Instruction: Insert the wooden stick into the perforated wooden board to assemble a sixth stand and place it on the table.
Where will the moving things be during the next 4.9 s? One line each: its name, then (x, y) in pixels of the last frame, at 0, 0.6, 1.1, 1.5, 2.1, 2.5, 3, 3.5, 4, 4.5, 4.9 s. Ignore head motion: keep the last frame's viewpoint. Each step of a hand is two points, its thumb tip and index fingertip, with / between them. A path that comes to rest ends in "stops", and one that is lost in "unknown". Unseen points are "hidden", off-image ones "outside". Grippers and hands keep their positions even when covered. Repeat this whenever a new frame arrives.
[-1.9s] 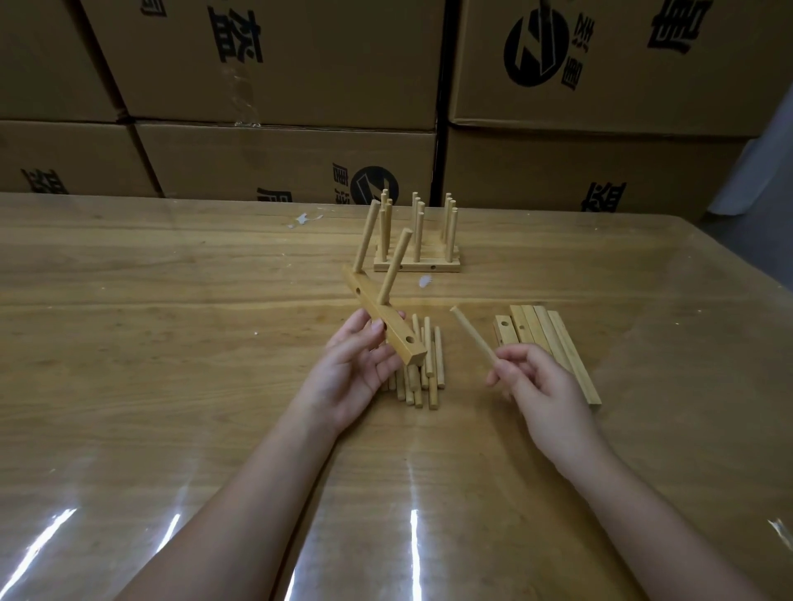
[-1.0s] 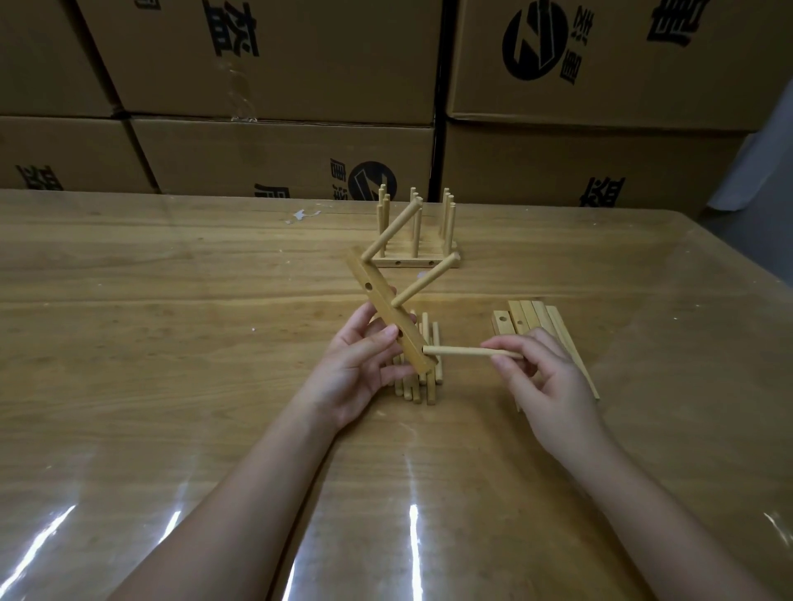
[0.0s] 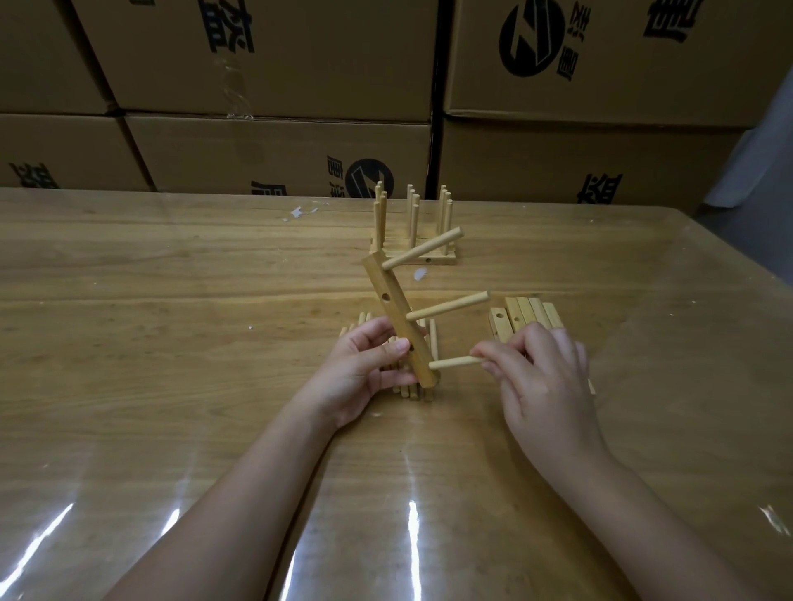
perforated wooden board with pegs: (401, 321) (401, 320) (406, 321) (404, 322) (406, 324) (406, 324) (406, 325) (409, 324) (402, 336) (437, 329) (456, 330)
wooden stick: (471, 361) (471, 362) (471, 350) (468, 355) (467, 359) (466, 359) (467, 362) (468, 360) (474, 317) (503, 290) (516, 286)
left hand: (409, 345)/(419, 325) (410, 344)/(422, 323) (410, 339)/(425, 324) (410, 341)/(426, 327) (410, 343)/(427, 329) (411, 344)/(426, 326) (412, 344)/(427, 328) (415, 344)/(430, 331) (417, 351)/(421, 330) (404, 331)/(414, 331) (403, 327)/(416, 322)
right hand: (500, 353)/(479, 350) (491, 357)/(477, 348) (509, 338)/(496, 326) (505, 340)/(491, 336) (506, 342)/(497, 347) (505, 342)/(497, 349) (503, 343)/(499, 357) (512, 342)/(495, 340) (446, 386)/(448, 357) (506, 342)/(494, 338) (526, 334)/(516, 328)

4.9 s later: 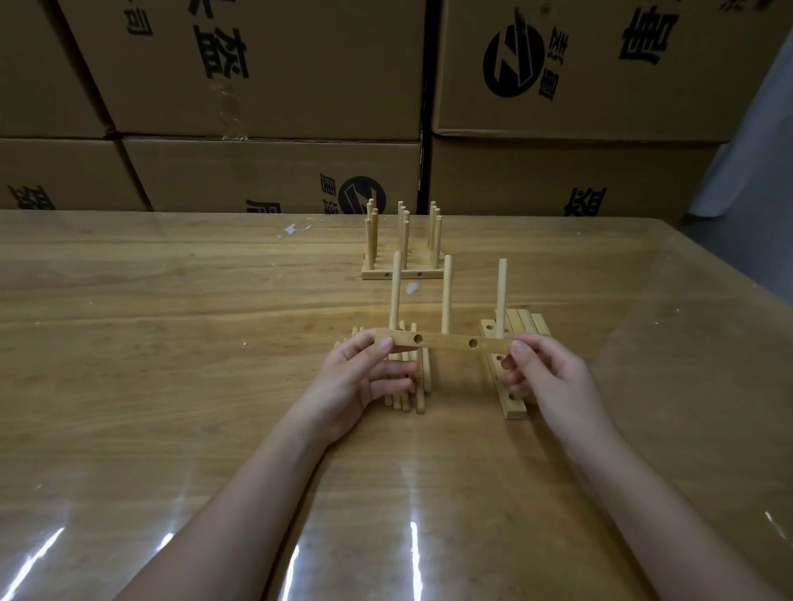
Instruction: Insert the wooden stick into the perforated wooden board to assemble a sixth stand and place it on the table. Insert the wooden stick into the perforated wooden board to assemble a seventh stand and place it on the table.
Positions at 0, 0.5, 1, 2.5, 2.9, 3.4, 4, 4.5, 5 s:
perforated wooden board with pegs: (445, 342) (445, 346) (442, 358) (402, 281) stops
wooden stick: (502, 299) (500, 301) (491, 308) (438, 252) stops
left hand: (393, 341)/(406, 336) (396, 351)/(401, 335) (395, 366)/(397, 348) (370, 279)/(358, 265) (384, 277)/(356, 266) (384, 274)/(358, 270) (359, 283)/(360, 271) (368, 331)/(382, 328) (391, 348)/(404, 348)
right hand: (513, 345)/(503, 340) (514, 347)/(503, 340) (510, 353)/(501, 339) (506, 358)/(489, 357) (505, 361)/(489, 361) (504, 365)/(488, 363) (504, 361)/(489, 359) (542, 366)/(553, 342) (551, 354)/(553, 329)

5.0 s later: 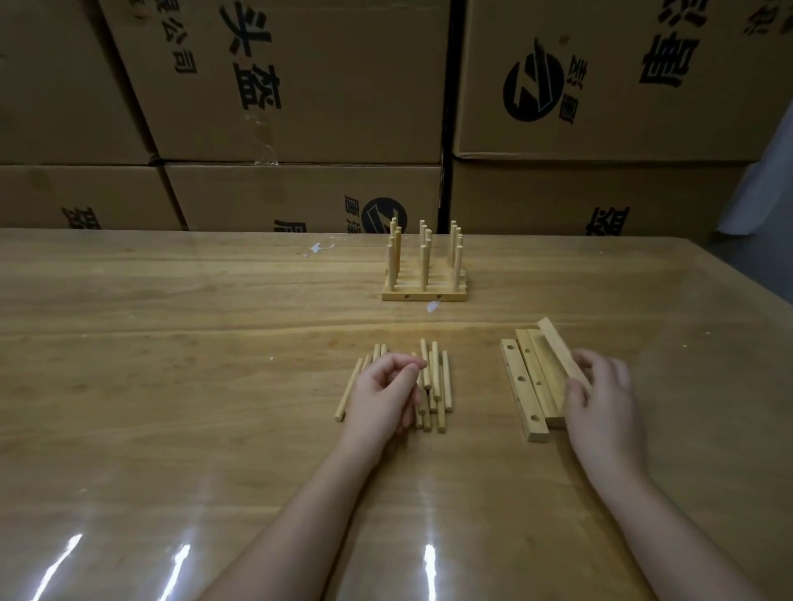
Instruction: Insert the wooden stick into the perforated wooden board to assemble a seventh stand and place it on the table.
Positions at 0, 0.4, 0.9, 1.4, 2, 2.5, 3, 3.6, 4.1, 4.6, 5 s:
perforated wooden board: (567, 359) (489, 374) (421, 371) (392, 362) (400, 365) (401, 367) (401, 369) (428, 382) (436, 389) (439, 394) (440, 395)
wooden stick: (447, 380) (447, 380) (447, 380) (457, 375) (482, 375) (480, 374) (499, 375) (486, 373) (531, 381) (520, 378) (517, 381)
left hand: (413, 366)/(425, 367) (450, 383)/(461, 370) (415, 354)/(429, 363) (387, 344)/(410, 349) (395, 346)/(421, 352) (402, 352)/(427, 357) (401, 348)/(429, 356) (431, 362)/(462, 376) (440, 371)/(461, 380) (446, 378)/(461, 357) (449, 380)/(465, 356)
right hand: (574, 377)/(576, 351) (509, 373)/(501, 368) (484, 393)/(471, 382) (443, 435)/(429, 400) (487, 414)/(481, 395) (486, 416)/(477, 393) (506, 395)/(504, 384) (497, 388)/(489, 365) (509, 380)/(509, 367) (509, 382)/(508, 369) (503, 384)/(505, 376)

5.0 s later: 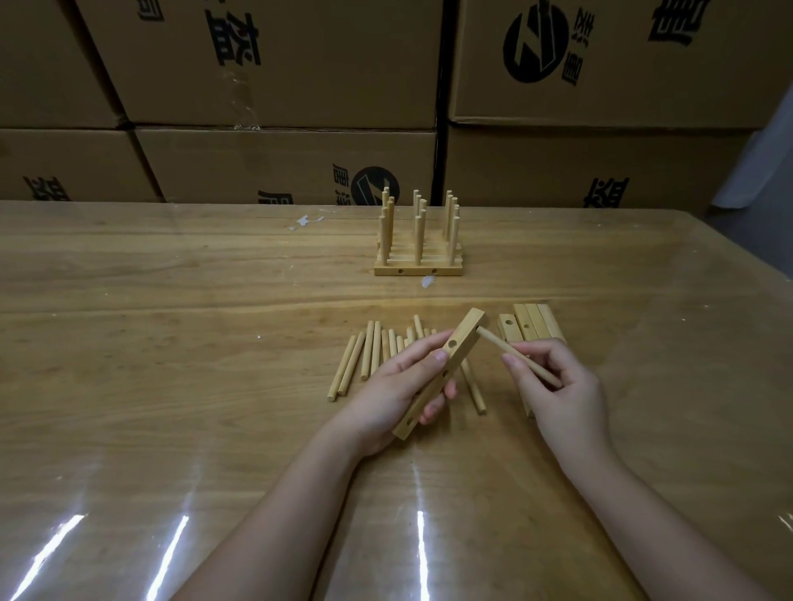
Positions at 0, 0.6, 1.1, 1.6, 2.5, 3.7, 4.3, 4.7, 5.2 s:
perforated wooden board: (440, 373) (442, 373) (446, 375) (448, 377) (449, 378) (450, 382) (452, 382) (422, 360) (411, 353)
wooden stick: (519, 357) (522, 358) (523, 362) (513, 362) (509, 356) (509, 358) (511, 362) (490, 314) (443, 278)
left hand: (448, 357)/(463, 332) (455, 364)/(468, 330) (461, 365)/(471, 332) (460, 369)/(469, 335) (459, 369)/(472, 335) (460, 372)/(477, 338) (462, 374)/(478, 338) (428, 338)/(445, 326) (413, 328)/(445, 335)
right hand: (504, 360)/(507, 353) (504, 359)/(509, 353) (505, 362)/(509, 361) (506, 362)/(493, 368) (512, 366)/(513, 366) (514, 357)/(507, 388) (514, 361)/(511, 385) (566, 325)/(545, 313) (469, 412)/(477, 402)

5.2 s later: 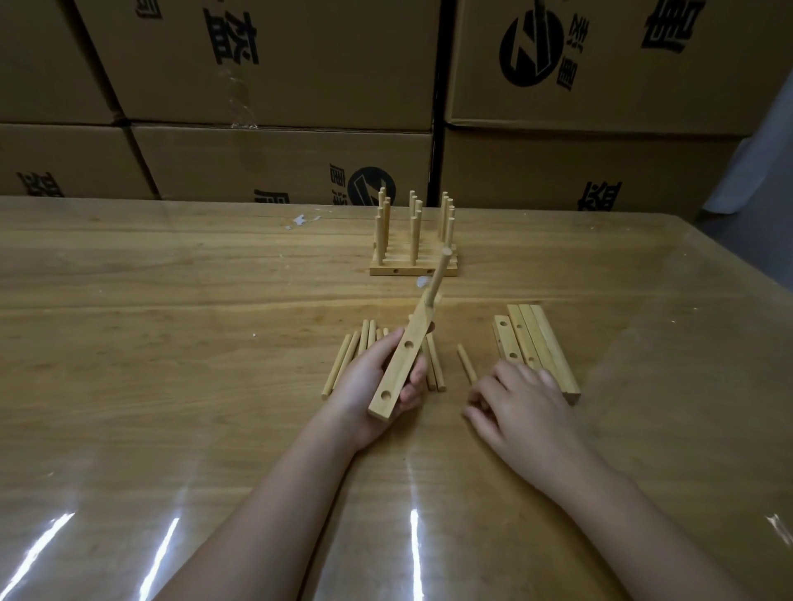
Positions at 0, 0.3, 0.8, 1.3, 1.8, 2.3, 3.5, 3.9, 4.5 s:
perforated wooden board: (405, 352) (402, 349) (416, 351) (434, 356) (441, 359) (444, 366) stops
wooden stick: (437, 278) (428, 275) (456, 276) (467, 276) (485, 286) (490, 293) (492, 304) (496, 307) (511, 317)
wooden stick: (470, 368) (475, 388) (468, 363) (481, 355) (499, 353) (502, 356) (496, 364) (496, 367) (478, 370)
left hand: (407, 327)/(439, 334) (405, 327)/(439, 330) (413, 329)/(440, 345) (438, 356)/(456, 346) (442, 366)/(459, 353) (448, 370)/(461, 356) (447, 373)/(462, 369) (449, 373)/(465, 367) (448, 367)/(468, 357)
right hand: (461, 410)/(470, 401) (473, 391)/(468, 365) (473, 370)/(469, 358) (500, 358)/(485, 343) (516, 352)/(495, 344) (524, 362)/(496, 351) (518, 373)/(493, 359) (513, 372)/(490, 356) (492, 371)/(486, 365)

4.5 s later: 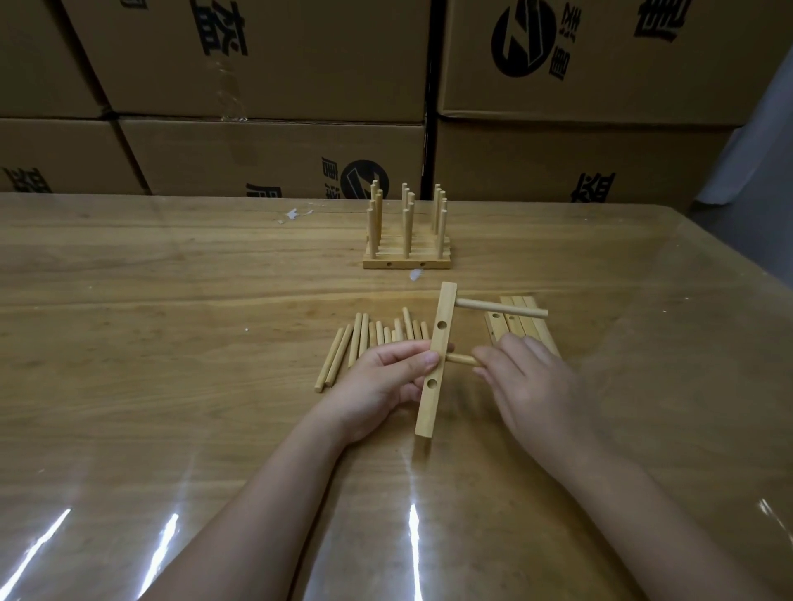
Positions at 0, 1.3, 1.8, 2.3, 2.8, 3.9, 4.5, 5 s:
perforated wooden board: (436, 358) (442, 370) (439, 363) (420, 354) (426, 364) (387, 334) (389, 333) (398, 319)
wooden stick: (502, 307) (510, 328) (510, 329) (484, 298) (509, 328) (428, 252) (411, 249) (373, 238)
wooden stick: (470, 361) (471, 376) (468, 371) (478, 342) (483, 375) (414, 297) (391, 288) (417, 271)
wooden stick: (425, 330) (425, 330) (425, 330) (425, 330) (425, 330) (425, 330) (456, 362) (465, 382)
left hand: (439, 358)/(460, 348) (446, 372)/(464, 361) (442, 363)/(461, 357) (424, 343)/(443, 355) (432, 347)/(450, 364) (386, 314)/(408, 321) (390, 315)/(404, 322) (392, 315)/(411, 309)
right hand: (484, 362)/(478, 355) (475, 374)/(467, 397) (472, 372)/(460, 391) (533, 328)/(515, 319) (524, 330)/(529, 336) (430, 417)/(419, 365) (465, 395)/(473, 389) (468, 384)/(478, 372)

